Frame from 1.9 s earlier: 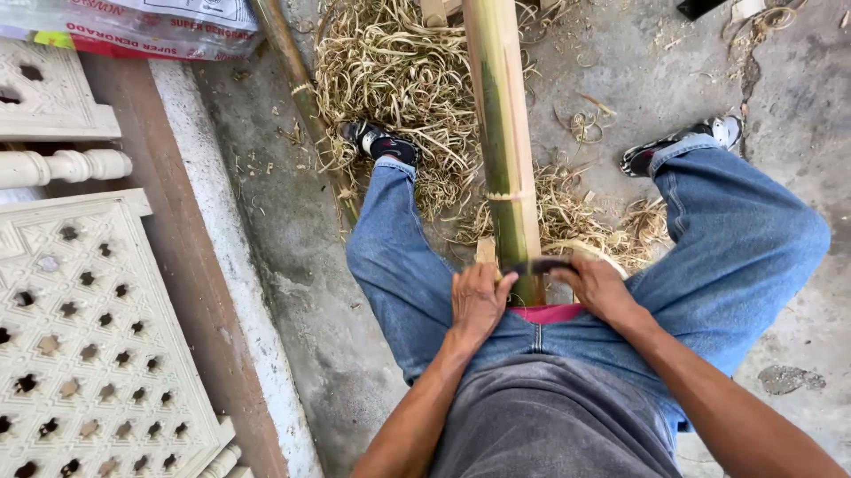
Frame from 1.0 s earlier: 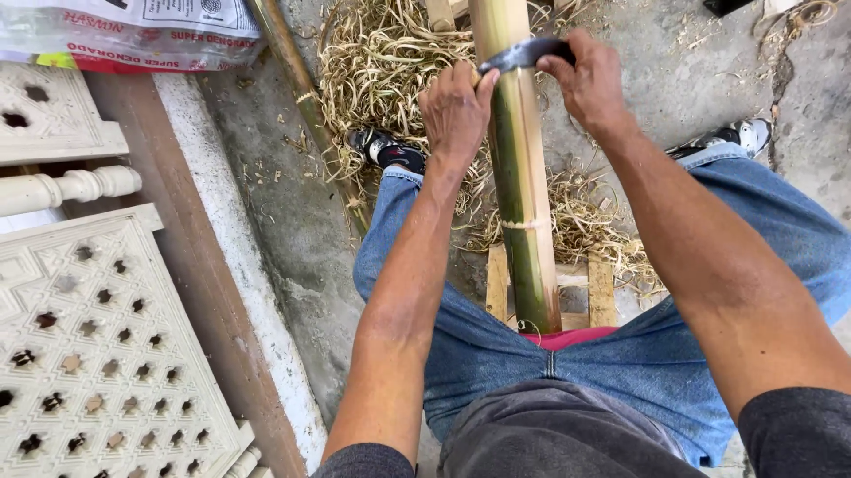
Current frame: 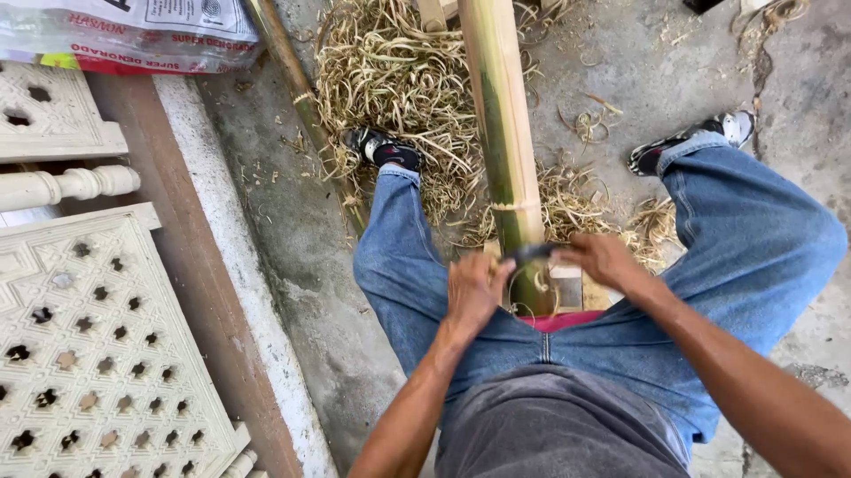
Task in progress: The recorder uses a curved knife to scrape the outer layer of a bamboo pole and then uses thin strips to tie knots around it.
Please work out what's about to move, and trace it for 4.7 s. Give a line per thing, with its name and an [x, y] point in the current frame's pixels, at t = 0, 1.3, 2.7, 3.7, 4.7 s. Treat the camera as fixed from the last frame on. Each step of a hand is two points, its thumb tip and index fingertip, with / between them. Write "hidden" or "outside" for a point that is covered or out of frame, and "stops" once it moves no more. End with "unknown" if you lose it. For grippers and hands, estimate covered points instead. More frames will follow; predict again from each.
curved knife: [535, 252] [532, 178] [545, 296] [534, 207] [485, 37]
left hand: [514, 267]/[493, 271] [508, 197]/[485, 203] [523, 303]/[500, 306] [509, 225]/[490, 232] [459, 53]/[447, 67]
right hand: [556, 257]/[575, 263] [547, 183]/[562, 181] [563, 294]/[573, 292] [549, 209]/[567, 206] [507, 35]/[533, 41]

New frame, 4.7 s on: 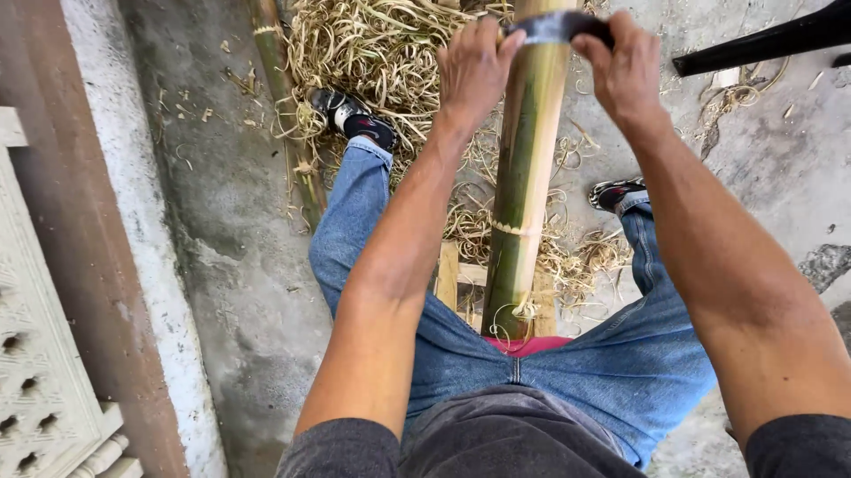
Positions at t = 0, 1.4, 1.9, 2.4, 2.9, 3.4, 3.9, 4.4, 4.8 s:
curved knife: [552, 27] [530, 122] [543, 127] [520, 312] [531, 64] [539, 137] [521, 285] [527, 105] [542, 83]
left hand: [520, 35]/[498, 46] [505, 128]/[489, 126] [516, 137]/[493, 138] [484, 308]/[469, 304] [501, 74]/[489, 60] [509, 144]/[493, 141] [489, 287]/[473, 286] [490, 109]/[484, 98] [508, 89]/[492, 94]
right hand: [578, 33]/[599, 48] [558, 126]/[579, 139] [568, 136]/[590, 150] [539, 315]/[557, 321] [571, 64]/[586, 81] [564, 147]/[589, 163] [537, 295]/[557, 301] [556, 111]/[587, 122] [574, 92]/[598, 112]

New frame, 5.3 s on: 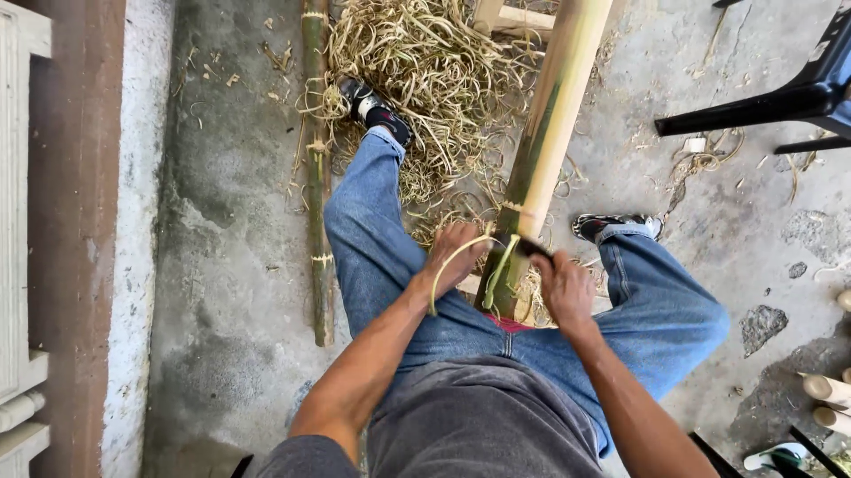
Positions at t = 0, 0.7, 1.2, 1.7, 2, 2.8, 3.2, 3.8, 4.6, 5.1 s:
curved knife: [524, 244] [572, 41] [561, 124] [525, 282] [506, 237] [445, 170] [433, 168] [379, 184] [592, 16] [582, 89]
thick, partly scraped bamboo pole: [540, 157] [540, 157] [540, 157] [540, 157] [540, 157] [583, 114] [557, 135] [535, 159] [514, 172] [514, 172]
left hand: [486, 242]/[476, 244] [539, 49]/[525, 50] [533, 127]/[516, 126] [498, 280]/[483, 274] [462, 255]/[447, 254] [447, 246]/[422, 255] [422, 231]/[404, 238] [399, 197]/[379, 197] [559, 15]/[543, 25] [554, 91]/[532, 97]
right hand: [534, 256]/[552, 271] [599, 46]/[613, 63] [585, 130]/[594, 145] [537, 300]/[553, 307] [577, 275]/[574, 272] [518, 246]/[560, 252] [510, 240]/[548, 239] [495, 274]/[520, 255] [611, 22]/[614, 25] [588, 97]/[601, 108]

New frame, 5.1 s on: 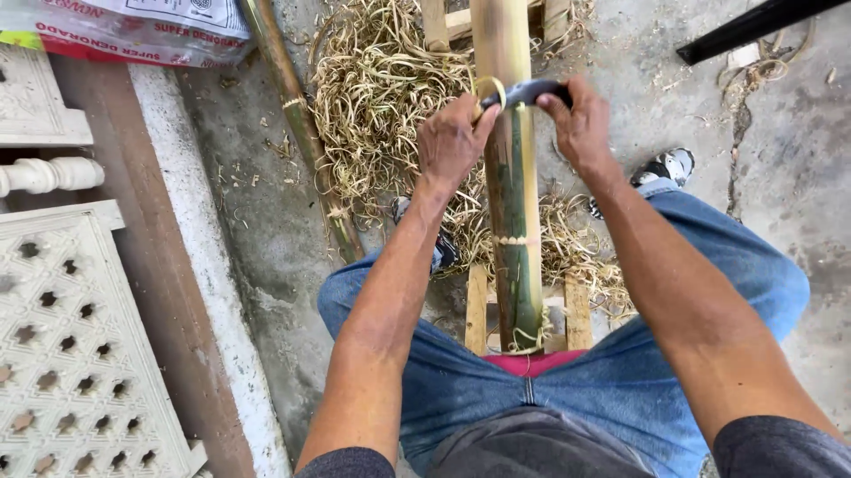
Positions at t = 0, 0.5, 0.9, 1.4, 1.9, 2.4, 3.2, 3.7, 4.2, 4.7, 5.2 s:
curved knife: [527, 92] [542, 214] [541, 317] [518, 86] [531, 111] [531, 228] [511, 10] [520, 68] [543, 287] [500, 44] [505, 88]
left hand: [494, 109]/[474, 123] [515, 228]/[493, 236] [517, 324]/[494, 327] [489, 100]/[469, 116] [497, 125]/[479, 134] [509, 246]/[486, 254] [473, 28]/[457, 44] [490, 84]/[470, 96] [510, 289]/[489, 296] [467, 68]/[459, 81] [476, 104]/[459, 118]
right hand: [539, 95]/[560, 98] [555, 214]/[567, 215] [561, 311]/[559, 301] [542, 87]/[547, 90] [551, 116]/[554, 112] [559, 237]/[562, 232] [542, 12]/[541, 5] [544, 69]/[549, 71] [597, 295]/[587, 296] [532, 43]/[546, 45] [529, 90]/[548, 99]

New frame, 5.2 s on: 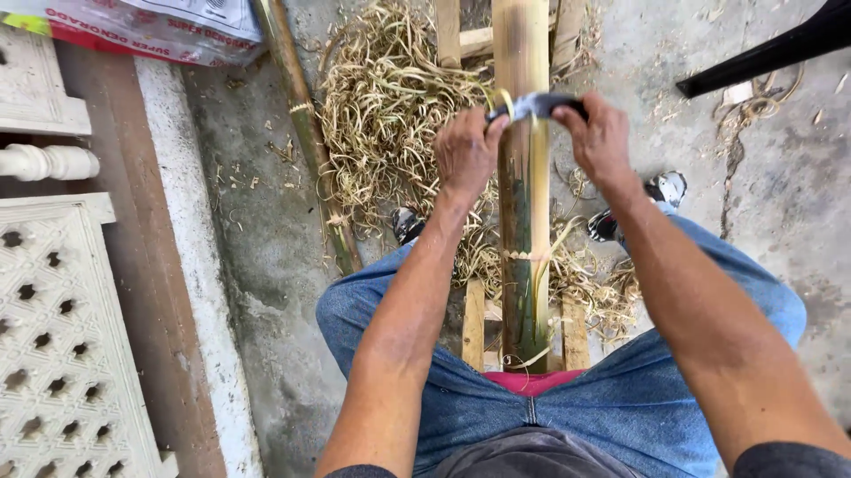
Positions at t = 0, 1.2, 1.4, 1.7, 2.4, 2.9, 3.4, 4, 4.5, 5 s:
curved knife: [535, 105] [517, 179] [517, 93] [524, 122] [515, 347] [510, 165] [519, 147] [518, 314] [507, 191] [514, 166]
left hand: [505, 119]/[486, 132] [486, 192]/[475, 199] [484, 108]/[474, 118] [491, 136]/[476, 144] [488, 357]/[476, 346] [483, 177]/[470, 186] [491, 160]/[478, 166] [492, 317]/[476, 316] [480, 198]/[472, 195] [487, 177]/[475, 180]
right hand: [557, 108]/[575, 118] [545, 182]/[557, 190] [541, 98]/[553, 102] [544, 128]/[562, 134] [536, 357]/[555, 361] [537, 170]/[553, 174] [541, 154]/[561, 159] [541, 324]/[558, 327] [529, 196]/[554, 198] [531, 173]/[558, 179]

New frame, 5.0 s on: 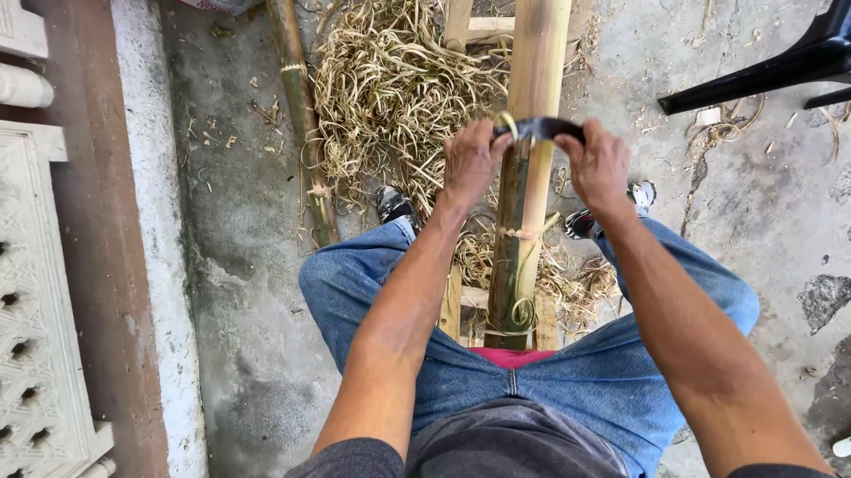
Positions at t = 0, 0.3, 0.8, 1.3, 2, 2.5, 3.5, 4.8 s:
curved knife: [539, 127] [536, 221] [512, 239] [538, 117] [504, 302] [538, 77] [528, 222] [523, 313]
left hand: [510, 136]/[496, 140] [504, 224]/[489, 229] [488, 242]/[477, 245] [511, 123]/[495, 123] [473, 305]/[470, 296] [510, 88]/[497, 87] [501, 227]/[487, 228] [493, 324]/[470, 325]
right hand: [557, 135]/[580, 144] [553, 228]/[573, 240] [539, 252]/[559, 262] [559, 123]/[577, 137] [518, 317]/[539, 318] [564, 85]/[586, 98] [548, 234]/[573, 245] [558, 331]/[561, 325]

